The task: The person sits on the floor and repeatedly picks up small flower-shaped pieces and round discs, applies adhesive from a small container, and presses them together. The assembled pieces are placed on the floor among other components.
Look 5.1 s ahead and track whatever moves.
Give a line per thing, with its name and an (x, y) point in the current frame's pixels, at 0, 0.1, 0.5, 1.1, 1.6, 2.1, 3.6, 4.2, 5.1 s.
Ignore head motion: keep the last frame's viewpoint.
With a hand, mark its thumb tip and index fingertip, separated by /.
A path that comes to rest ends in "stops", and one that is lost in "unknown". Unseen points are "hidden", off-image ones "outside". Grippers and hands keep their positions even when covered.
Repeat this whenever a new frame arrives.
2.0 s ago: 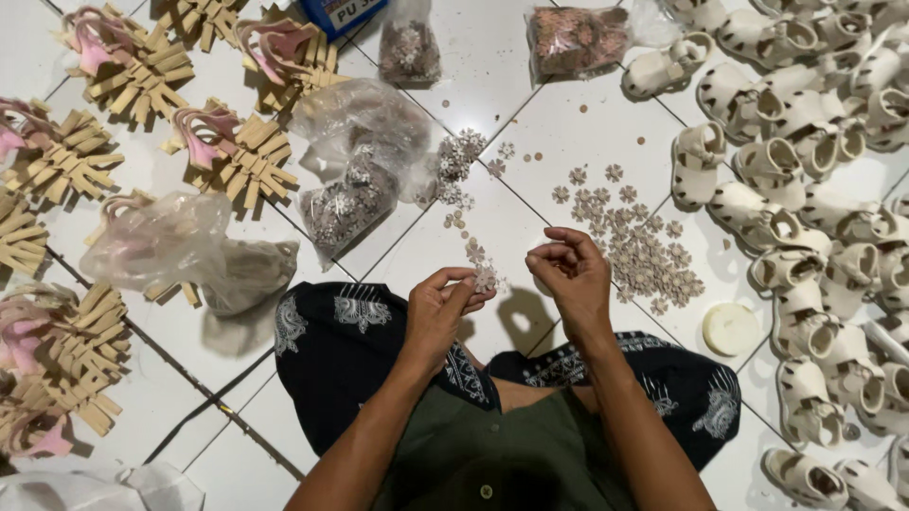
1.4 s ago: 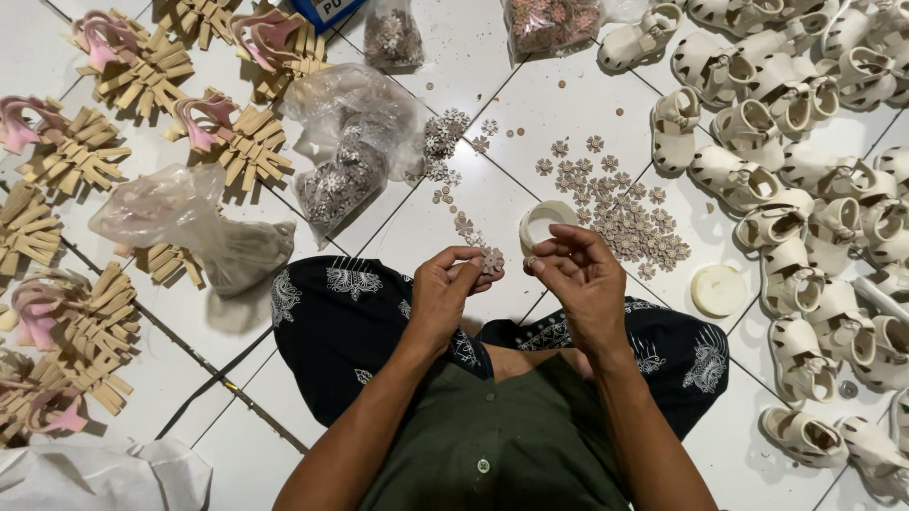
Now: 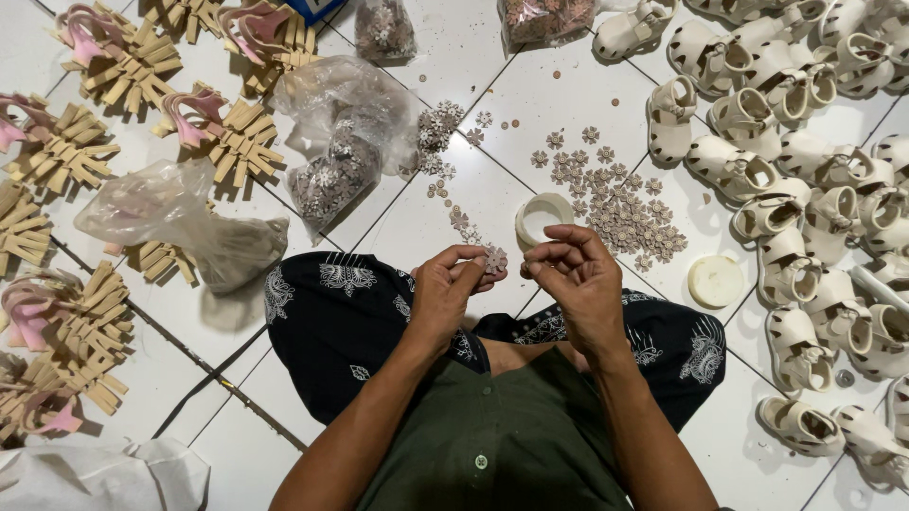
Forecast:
small pinkish flower cutout: (494, 260) (495, 259) (494, 261) (499, 264) (499, 269) (508, 277) (506, 282) (509, 282) hidden
tiny tan round disc: (527, 257) (526, 258) (522, 258) (519, 269) (505, 264) (508, 276) hidden (509, 282) hidden
left hand: (481, 258)/(491, 252) (482, 259)/(492, 252) (481, 261)/(490, 253) (486, 264)/(495, 256) (495, 267)/(504, 262) (495, 268)/(507, 267) (503, 282)/(510, 288) (505, 294)/(506, 279) (453, 268)/(458, 275)
right hand: (533, 266)/(547, 233) (534, 266)/(547, 233) (532, 265)/(541, 237) (524, 274)/(533, 244) (515, 270)/(528, 244) (522, 268)/(532, 241) (518, 279)/(529, 249) (527, 275)/(539, 246) (616, 240)/(631, 224)

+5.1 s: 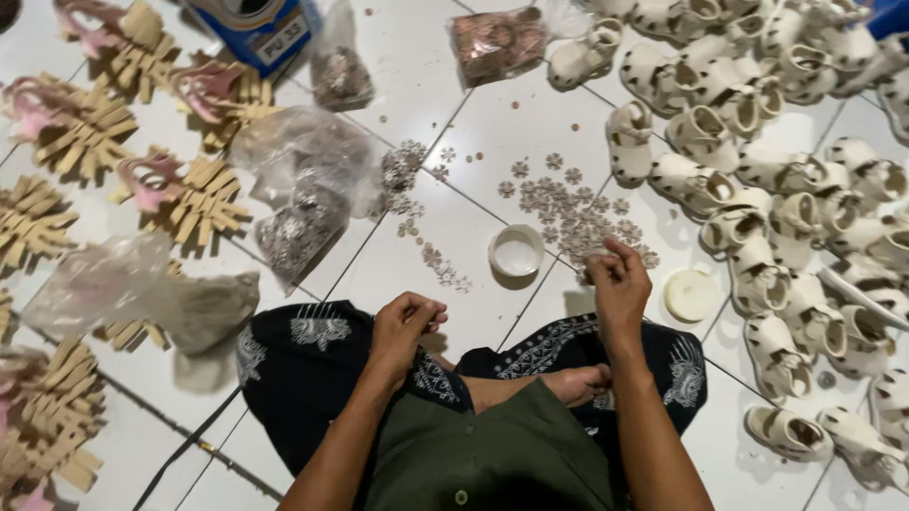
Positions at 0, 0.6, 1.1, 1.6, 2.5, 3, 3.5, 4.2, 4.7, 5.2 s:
small pinkish flower cutout: hidden (469, 286) (456, 306) (442, 308) (448, 305) (455, 297) (459, 295) (460, 297) (426, 299) (412, 306)
left hand: (431, 303)/(436, 309) (428, 301)/(434, 300) (450, 297)/(461, 304) (430, 301)/(440, 300) (434, 301)/(444, 301) (443, 295)/(457, 294) (448, 297)/(463, 294) (445, 294)/(459, 294) (410, 299)/(424, 300) (395, 305)/(411, 306)
right hand: (590, 259)/(604, 242) (475, 290)/(469, 264) (475, 320)/(476, 295) (502, 276)/(520, 255) (487, 334)/(486, 293) (471, 326)/(463, 302) (474, 327)/(460, 298) (493, 324)/(494, 301) (469, 280)/(477, 257) (433, 255)/(430, 227)

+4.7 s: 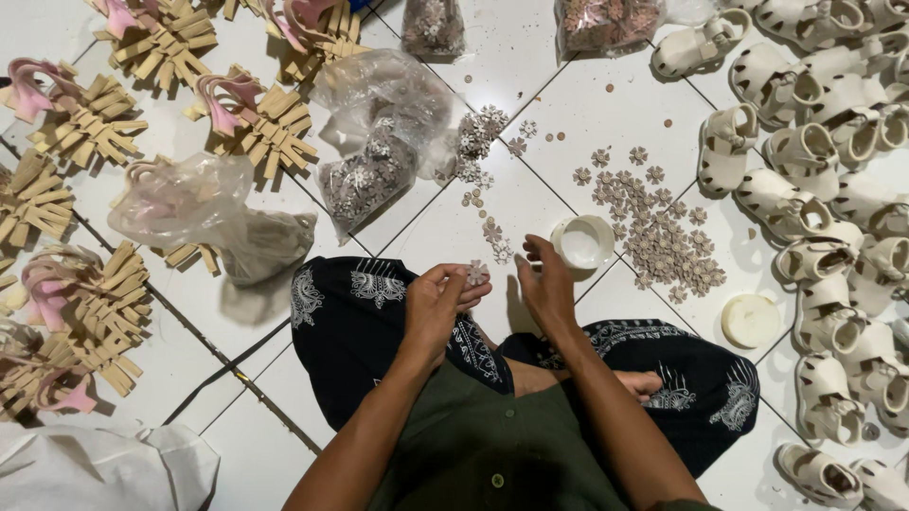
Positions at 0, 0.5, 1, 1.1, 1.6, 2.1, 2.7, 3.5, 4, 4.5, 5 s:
small pinkish flower cutout: (477, 273) (461, 276) (476, 269) (484, 268) (507, 279) (516, 280) (520, 292) (521, 299) (513, 300) (649, 222) hidden
tiny tan round disc: hidden hidden (512, 230) (522, 238) (518, 279) (516, 280) hidden hidden hidden hidden hidden
left hand: (463, 270)/(474, 273) (445, 273)/(459, 276) (461, 265)/(473, 271) (471, 264)/(483, 268) (498, 271)/(508, 274) (501, 271)/(515, 278) (518, 292)/(522, 289) (510, 291)/(517, 297) (517, 307)/(518, 300) (499, 299)/(499, 287) (466, 266)/(467, 275)
right hand: (518, 261)/(530, 238) (485, 228)/(488, 199) (516, 236)/(528, 212) (528, 246)/(539, 218) (523, 284)/(542, 257) (541, 277)/(554, 249) (534, 289)/(549, 259) (534, 294)/(548, 263) (528, 299)/(541, 271) (644, 225)/(665, 212) (617, 253)/(639, 233)

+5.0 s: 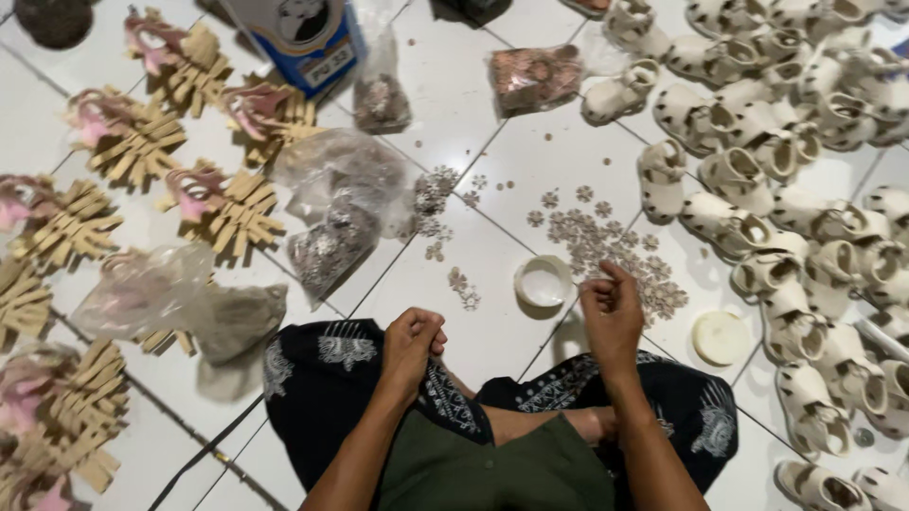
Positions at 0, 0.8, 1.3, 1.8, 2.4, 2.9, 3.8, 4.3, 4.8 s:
small pinkish flower cutout: hidden (469, 302) (467, 321) (469, 317) (485, 313) (491, 315) (438, 315) (423, 319) (468, 321)
left hand: (439, 316)/(442, 325) (458, 311)/(451, 298) (460, 320)/(465, 315) (461, 316)/(469, 313) (478, 317)/(490, 308) (484, 322)/(497, 310) (431, 319)/(438, 314) (415, 325)/(424, 319) (457, 322)/(468, 316)
right hand: (583, 287)/(600, 265) (482, 300)/(491, 270) (523, 311)/(543, 286) (536, 309)/(549, 310) (502, 344)/(491, 317) (502, 346)/(491, 315) (490, 304)/(496, 278) (460, 282)/(455, 268) (496, 322)/(505, 295)

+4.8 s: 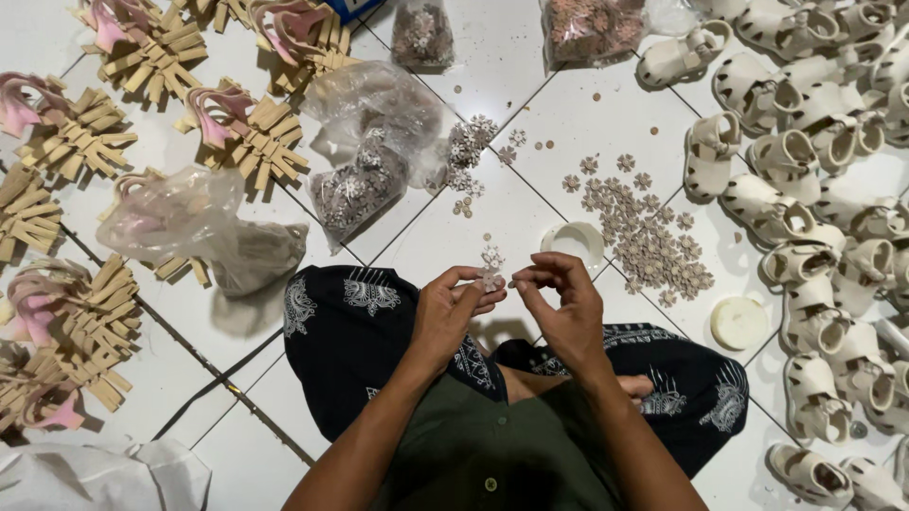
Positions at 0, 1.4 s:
small pinkish flower cutout: (491, 281) (513, 300)
left hand: (481, 281)/(491, 276) (502, 298)/(516, 294)

